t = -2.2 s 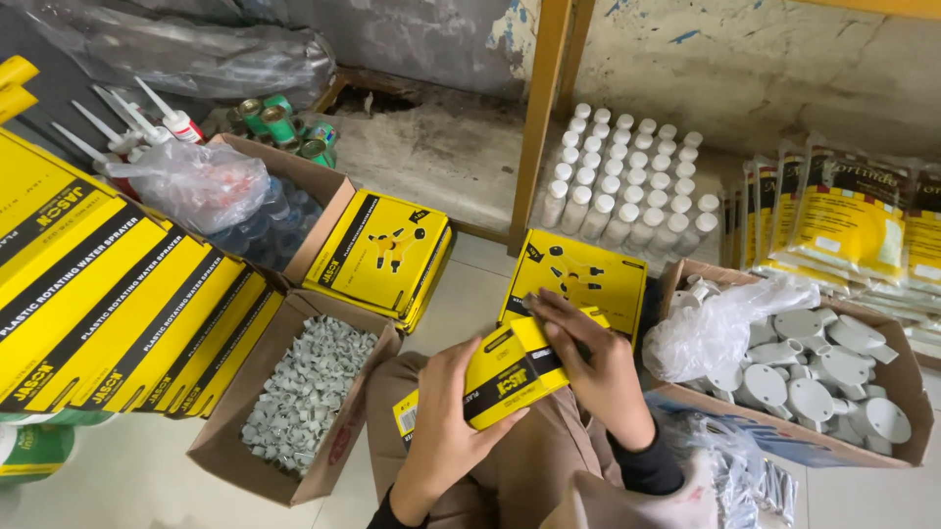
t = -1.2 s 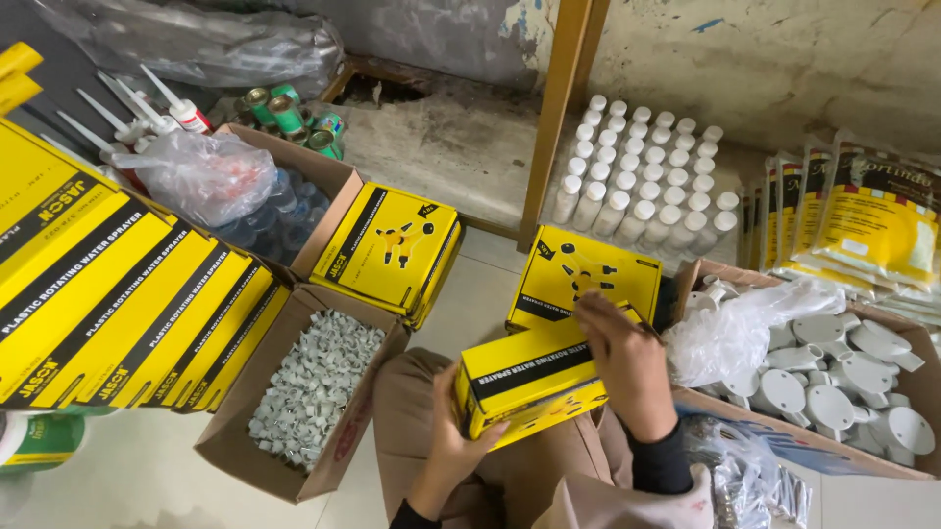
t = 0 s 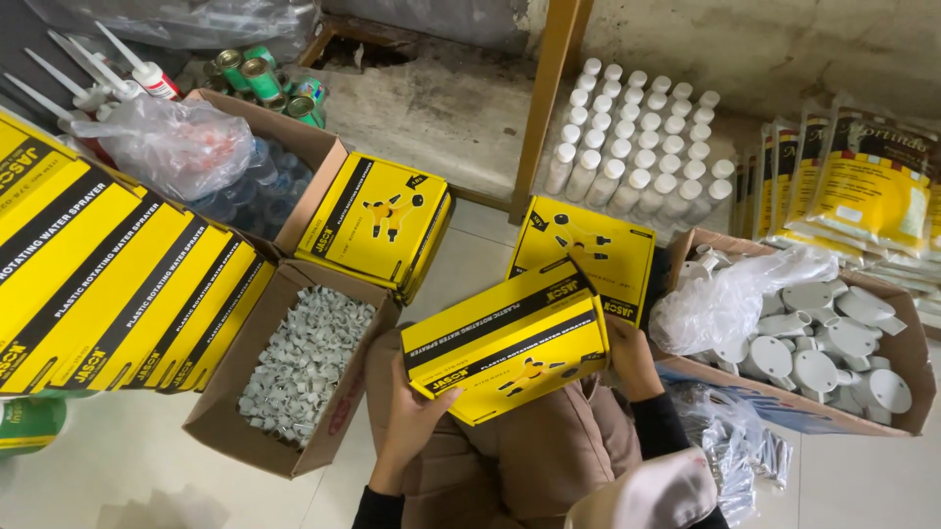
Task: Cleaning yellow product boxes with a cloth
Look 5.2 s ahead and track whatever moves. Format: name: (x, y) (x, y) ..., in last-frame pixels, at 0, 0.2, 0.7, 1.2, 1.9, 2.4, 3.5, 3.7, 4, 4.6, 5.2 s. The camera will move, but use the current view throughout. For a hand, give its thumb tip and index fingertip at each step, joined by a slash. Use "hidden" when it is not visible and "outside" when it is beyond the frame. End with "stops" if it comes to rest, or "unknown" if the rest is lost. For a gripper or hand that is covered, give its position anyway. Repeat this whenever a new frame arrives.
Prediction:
yellow water sprayer box: (507, 341) (518, 318) (542, 349) (535, 345) (536, 347) (538, 352) (523, 358) (528, 358) (537, 353) (543, 348) (552, 341)
small grey cleaning cloth: (618, 344) (622, 353) (614, 274) (510, 346) (486, 306) (518, 340) (580, 304) (534, 276) (489, 371) (504, 310) (519, 351)
left hand: (457, 388)/(423, 343) (459, 363)/(423, 307) (447, 350)/(416, 304) (494, 369)/(441, 314) (479, 368)/(438, 313) (460, 350)/(430, 319) (439, 353)/(431, 334) (453, 350)/(439, 324) (448, 355)/(446, 326) (463, 353)/(460, 326) (477, 337)/(454, 306)
right hand: (602, 324)/(589, 317) (617, 298)/(600, 298) (628, 298)/(619, 287) (530, 361)/(517, 336) (475, 336)/(469, 316) (514, 373)/(508, 343) (563, 329)/(566, 303) (518, 302)/(518, 274) (481, 417)/(467, 384) (487, 349)/(490, 313) (511, 388)/(498, 358)

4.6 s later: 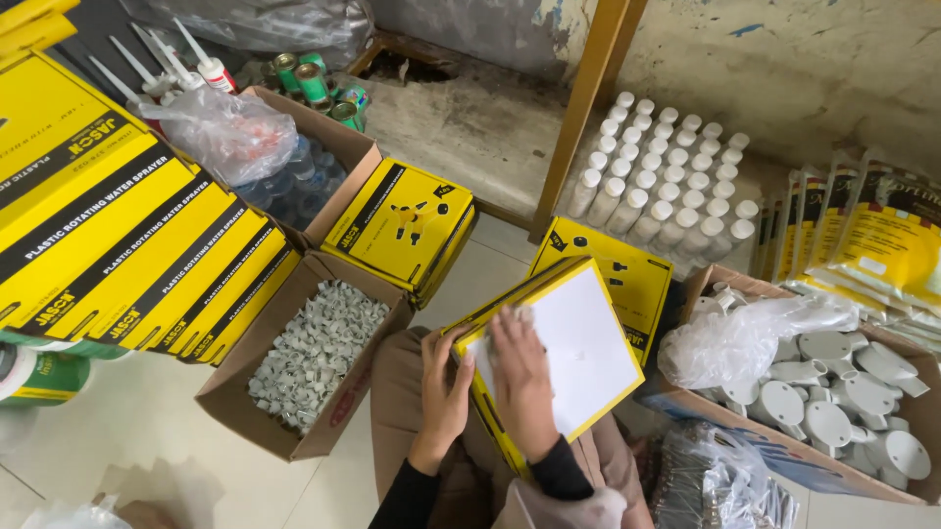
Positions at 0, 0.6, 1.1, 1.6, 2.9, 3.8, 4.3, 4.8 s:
yellow water sprayer box: (547, 360) (557, 353) (531, 360) (547, 358) (585, 307) (615, 269) stops
yellow water sprayer box: (400, 223) (400, 223) (400, 223) (400, 223) (400, 223) (400, 223) (400, 221) (428, 220)
small grey cleaning cloth: (513, 319) (523, 362) (606, 335) (530, 373) (656, 378) (600, 410) (432, 322) (438, 313)
left hand: (469, 356)/(468, 331) (484, 342)/(464, 311) (471, 351)/(454, 328) (477, 355)/(462, 327) (486, 338)/(518, 333) (470, 326)/(467, 283) (350, 238)/(340, 222) (380, 237)/(364, 223)
right hand: (492, 356)/(499, 320) (512, 398)/(502, 367) (606, 354)/(617, 323) (533, 407)/(514, 378) (620, 394)/(640, 364) (587, 396)/(598, 388) (422, 289)/(425, 292) (434, 274)/(436, 276)

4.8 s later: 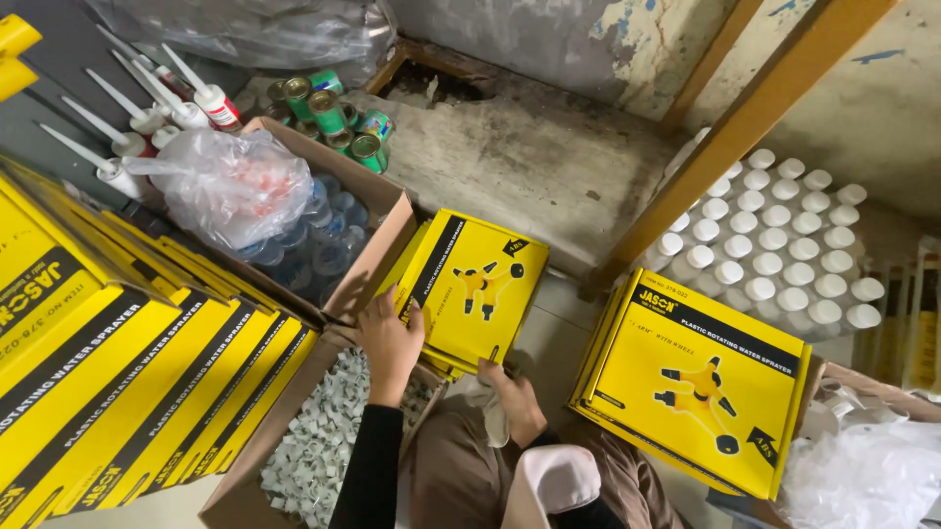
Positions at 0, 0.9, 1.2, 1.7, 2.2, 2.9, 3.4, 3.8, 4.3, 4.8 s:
yellow water sprayer box: (470, 288) (582, 528) outside outside (635, 528) (633, 528) (625, 525) (625, 517) (621, 500) (635, 516)
small grey cleaning cloth: (485, 406) outside (546, 509) (656, 456) (579, 528) (615, 504) (528, 455) (686, 506) (550, 508) outside
left hand: (413, 306)/(394, 287) outside/(433, 459) outside/(481, 469) outside/(490, 446) (541, 518)/(525, 454) (545, 507)/(531, 445) outside/(498, 433) (555, 528)/(504, 452) (532, 511)/(494, 460) outside/(504, 499)
right hand: (481, 361)/(480, 353) outside (551, 527)/(538, 509) (647, 481)/(681, 440) outside/(568, 528) (621, 518)/(613, 494) (523, 501)/(517, 467) (655, 523)/(689, 487) outside/(534, 522) outside

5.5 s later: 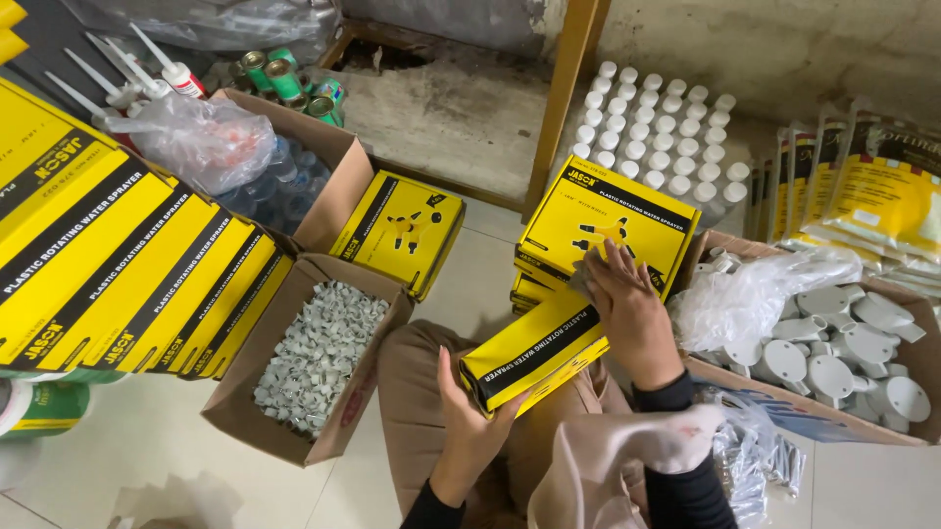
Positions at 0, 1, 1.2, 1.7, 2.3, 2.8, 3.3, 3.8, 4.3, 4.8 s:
yellow water sprayer box: (538, 353) (526, 375) (527, 372) (517, 378) (532, 372) (536, 378) (524, 381) (531, 366) (516, 357) (531, 348)
small grey cleaning cloth: (594, 270) (592, 306) (628, 335) (590, 413) (487, 289) (479, 381) (585, 311) (468, 324) (577, 301) (534, 297)
left hand: (523, 395)/(439, 353) (467, 462)/(425, 380) (464, 494)/(444, 416) (451, 384)/(412, 360) (480, 392)/(434, 345) (465, 387)/(429, 356) (476, 385)/(432, 348) (433, 391)/(428, 343) (519, 371)/(448, 276) (475, 353)/(480, 302)
right hand: (591, 285)/(587, 253) (576, 302)/(580, 294) (612, 322)/(612, 320) (581, 423)/(577, 414) (483, 328)/(473, 287) (482, 428)/(472, 383) (579, 331)/(583, 302) (478, 355)/(458, 326) (599, 331)/(612, 294) (561, 316)/(545, 288)

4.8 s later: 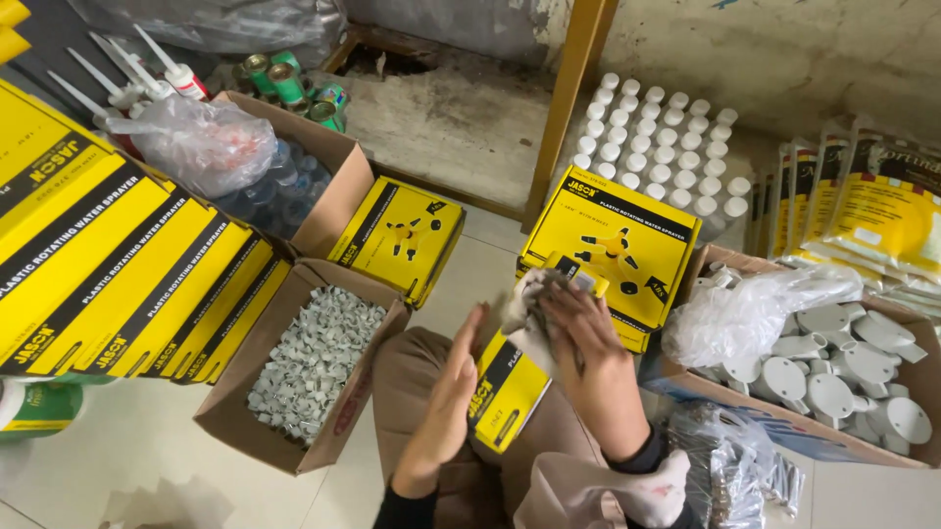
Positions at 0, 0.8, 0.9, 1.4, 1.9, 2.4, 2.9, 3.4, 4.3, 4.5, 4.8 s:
yellow water sprayer box: (526, 360) (561, 340) (562, 337) (573, 336) (506, 347) (529, 368) (502, 361) (533, 350) (467, 377) (487, 380) (566, 346)
small grey cleaning cloth: (531, 309) (518, 348) (502, 387) (574, 285) (564, 297) (628, 333) (531, 323) (463, 381) (559, 361) (589, 322) (558, 307)
left hand: (469, 365)/(476, 312) (444, 391)/(487, 325) (444, 394)/(481, 330) (524, 364)/(531, 310) (589, 397)/(540, 306) (515, 428)/(474, 363) (467, 415)/(429, 378) (481, 415)/(422, 377) (518, 388)/(469, 315) (524, 411)/(466, 331) (516, 412)/(469, 350)
right hand: (557, 328)/(542, 300) (541, 388)/(506, 361) (512, 430)/(489, 398) (590, 313)/(584, 284) (584, 324)/(578, 304) (645, 345)/(641, 310) (530, 352)/(510, 328) (490, 410)/(462, 387) (566, 347)/(546, 348) (606, 350)/(591, 336) (571, 342)/(565, 310)

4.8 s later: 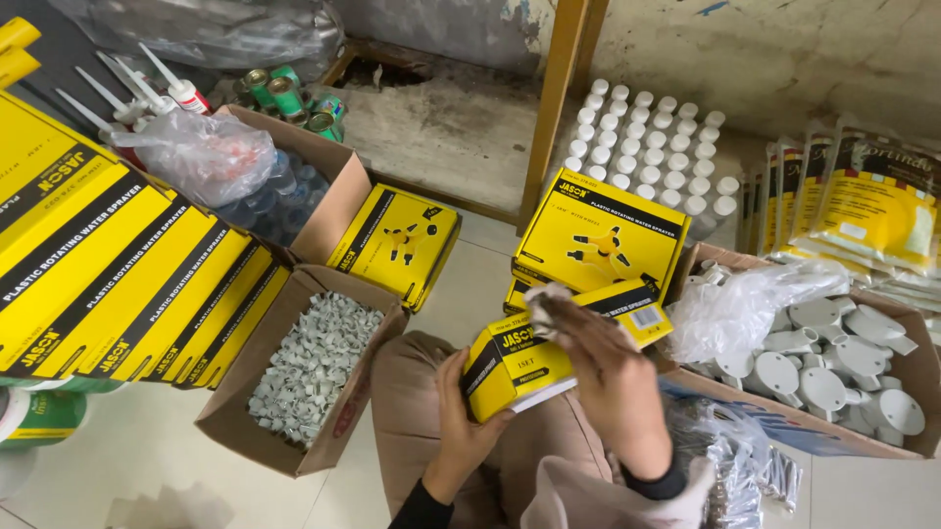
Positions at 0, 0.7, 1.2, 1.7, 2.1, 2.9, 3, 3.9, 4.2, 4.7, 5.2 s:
yellow water sprayer box: (559, 345) (528, 354) (569, 340) (560, 340) (523, 364) (462, 399) (458, 399) (512, 400) (598, 283) (609, 239) (617, 244)
small grey cleaning cloth: (547, 306) (539, 308) (510, 351) (472, 383) (563, 298) (560, 354) (545, 342) (618, 457) (631, 413) (650, 349) (650, 357)
left hand: (510, 411)/(464, 351) (503, 412)/(448, 362) (531, 406)/(483, 351) (469, 366)/(499, 361) (493, 420)/(439, 373) (532, 395)/(482, 326) (532, 400)/(483, 331) (488, 457)/(469, 427) (493, 343)/(492, 349) (524, 280)/(521, 237) (535, 289)/(525, 255)
right hand: (560, 340)/(554, 308) (552, 334)/(531, 316) (551, 376)/(522, 349) (506, 407)/(471, 378) (577, 318)/(567, 292) (573, 363)/(562, 346) (563, 369)/(545, 345) (666, 387)/(606, 371) (685, 387)/(668, 396) (643, 338)/(650, 349) (654, 345)/(656, 347)

